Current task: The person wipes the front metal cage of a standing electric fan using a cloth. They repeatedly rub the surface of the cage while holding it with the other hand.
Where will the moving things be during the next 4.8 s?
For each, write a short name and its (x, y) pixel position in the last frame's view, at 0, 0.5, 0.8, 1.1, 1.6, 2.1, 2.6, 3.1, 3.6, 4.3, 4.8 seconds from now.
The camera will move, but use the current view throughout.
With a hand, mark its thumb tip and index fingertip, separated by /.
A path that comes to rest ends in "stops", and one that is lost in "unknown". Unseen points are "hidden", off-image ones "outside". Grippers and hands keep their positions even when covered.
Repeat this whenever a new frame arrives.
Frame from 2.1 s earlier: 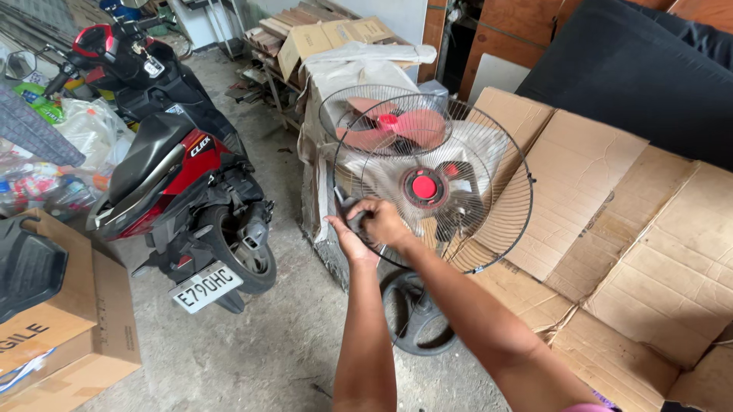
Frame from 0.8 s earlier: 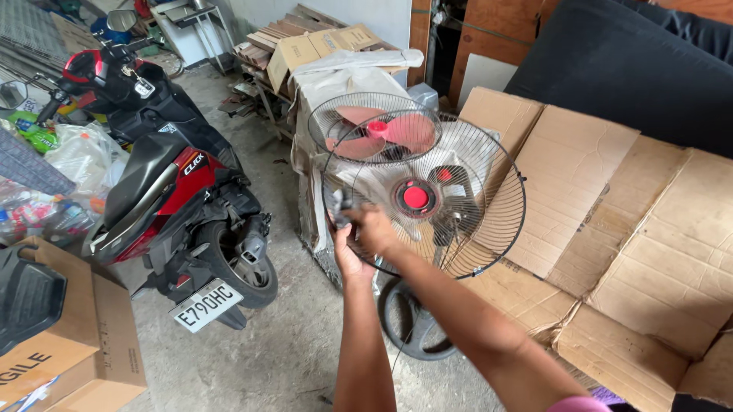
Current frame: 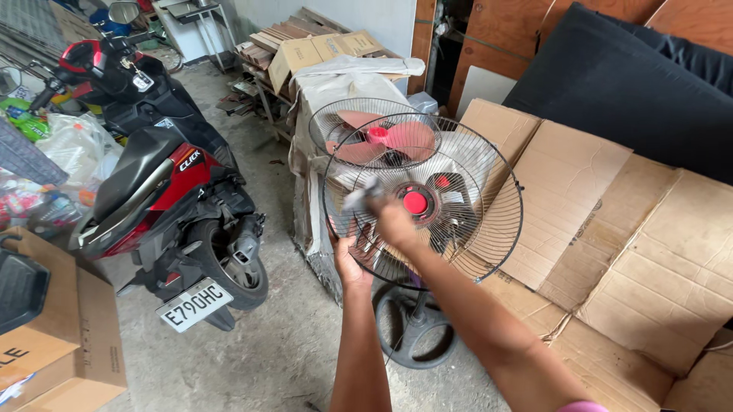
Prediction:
small gray cleaning cloth: (364, 199) (351, 180) (402, 206) (375, 187) (389, 197) (406, 198) (335, 212) (351, 211) (368, 202) (393, 184) (359, 180)
left hand: (352, 238)/(330, 217) (354, 237)/(331, 213) (352, 239)/(331, 217) (355, 232)/(332, 211) (353, 227)/(333, 211) (344, 222)/(327, 211) (338, 224)/(324, 211) (339, 219)/(325, 207) (340, 214)/(327, 200) stops
right hand: (387, 216)/(372, 201) (388, 204)/(368, 180) (388, 197)/(388, 191) (391, 201)/(381, 194) (390, 206)/(381, 203) (412, 212)/(408, 202) (373, 226)/(354, 215) (382, 224)/(363, 216) (385, 216)/(377, 205) (397, 207)/(381, 194) (380, 199)/(362, 187)

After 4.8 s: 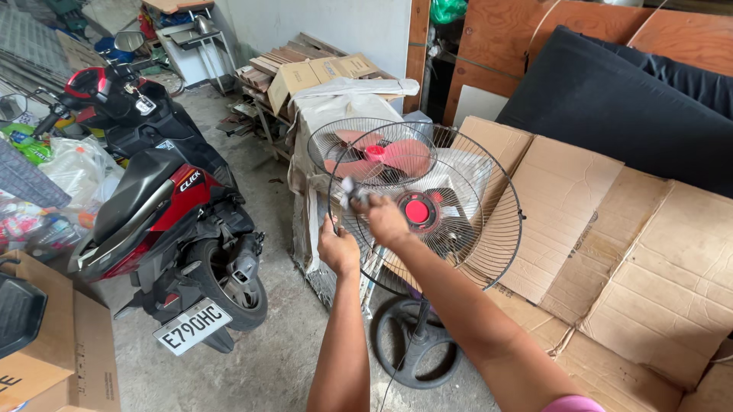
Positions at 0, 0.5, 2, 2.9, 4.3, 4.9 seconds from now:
small gray cleaning cloth: (356, 196) (404, 210) (349, 237) (340, 235) (350, 237) (383, 221)
left hand: (340, 229)/(327, 215) (339, 233)/(325, 221) (339, 239)/(325, 226) (308, 228)/(329, 227) (325, 221)/(338, 215) (326, 224)/(335, 221)
right hand: (378, 214)/(360, 202) (412, 221)/(406, 216) (370, 247)/(366, 242) (356, 248)/(345, 229) (363, 247)/(353, 235) (375, 235)/(370, 228)

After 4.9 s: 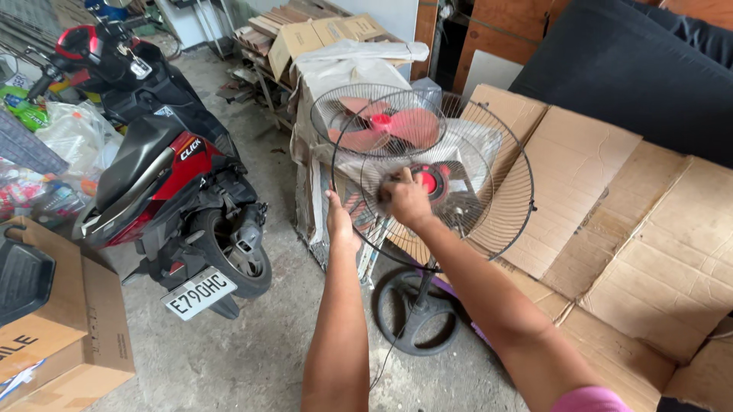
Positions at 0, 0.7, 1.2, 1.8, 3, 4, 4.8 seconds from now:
small gray cleaning cloth: (387, 191) (354, 203) (356, 209) (371, 179) (384, 179) (369, 194) (390, 209)
left hand: (328, 193)/(338, 189) (315, 189)/(336, 175) (314, 191)/(335, 180) (329, 189)/(337, 184) (350, 197)/(358, 203) (339, 189)/(351, 190) (342, 194)/(345, 193)
right hand: (378, 205)/(373, 198) (361, 213)/(351, 197) (355, 211)/(352, 193) (371, 198)/(370, 183) (386, 206)/(378, 187) (394, 205)/(376, 191) (389, 194)/(371, 190)

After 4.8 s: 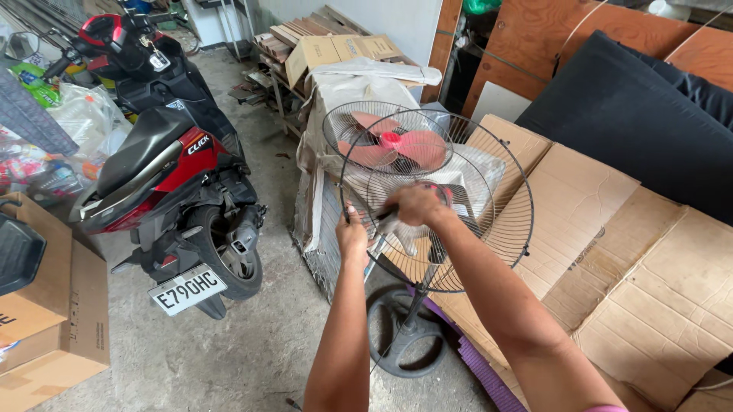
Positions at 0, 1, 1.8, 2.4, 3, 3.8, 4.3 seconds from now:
small gray cleaning cloth: (397, 225) (400, 196) (368, 210) (403, 199) (412, 181) (405, 208) (392, 196)
right hand: (398, 211)/(380, 204) (403, 206)/(392, 202) (390, 224)/(378, 214) (413, 218)/(401, 206) (430, 203)/(423, 183) (407, 230)/(403, 214) (383, 210)/(392, 197)

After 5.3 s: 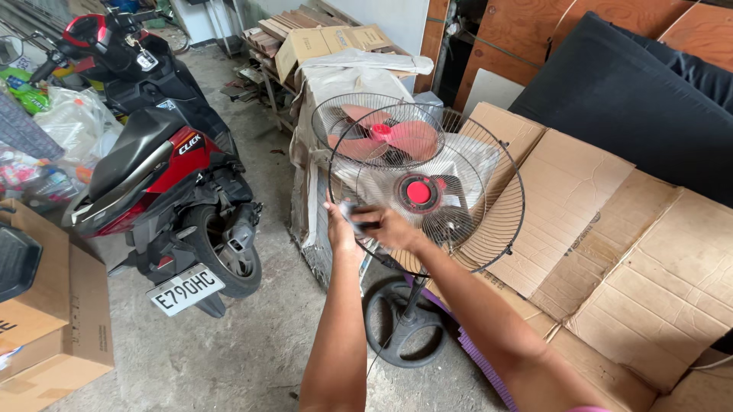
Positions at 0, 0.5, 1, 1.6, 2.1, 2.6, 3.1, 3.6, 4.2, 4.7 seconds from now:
black wire fan cage with red center cap: (421, 192) (426, 192) (425, 194) (424, 194) (433, 197) (431, 195) (432, 198) (427, 196) (438, 194) (436, 197)
small gray cleaning cloth: (355, 217) (381, 199) (360, 196) (355, 222) (373, 226) (392, 210) (364, 213) (358, 219) (372, 211) (398, 198)
left hand: (325, 201)/(332, 191) (328, 207)/(334, 197) (328, 205)/(336, 195) (309, 209)/(336, 193) (323, 197)/(338, 185) (340, 197)/(344, 190) (338, 195)/(346, 186) (324, 196)/(348, 201) (346, 203)/(356, 203) (345, 203)/(348, 197)
right hand: (370, 232)/(356, 215) (379, 215)/(370, 203) (367, 213)/(358, 193) (361, 233)/(343, 215) (380, 232)/(367, 225) (388, 218)/(386, 206) (376, 230)/(362, 212) (360, 241)/(352, 208) (381, 223)/(373, 212) (396, 212)/(399, 193)

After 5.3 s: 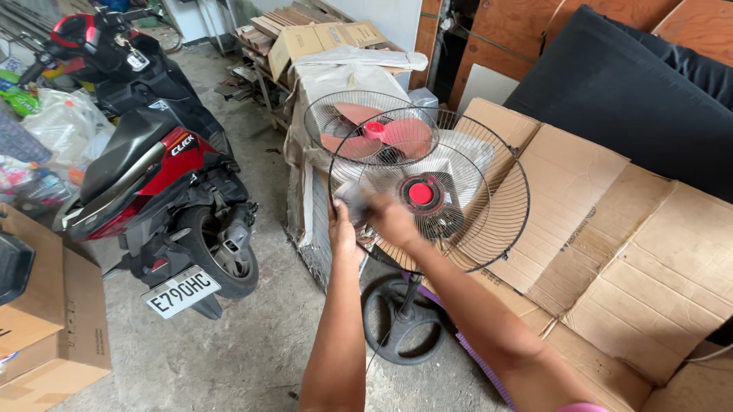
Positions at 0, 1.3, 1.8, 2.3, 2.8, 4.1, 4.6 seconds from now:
small gray cleaning cloth: (357, 200) (372, 190) (373, 186) (389, 179) (396, 158) (364, 201) (369, 190)
left hand: (337, 203)/(339, 197) (339, 199)/(332, 188) (338, 196)/(340, 189) (341, 191)/(337, 183) stops
right hand: (376, 217)/(370, 194) (384, 203)/(371, 191) (390, 201)/(368, 186) (398, 188)/(383, 177) (399, 186)/(383, 169) (381, 214)/(360, 196) (378, 199)/(368, 181)

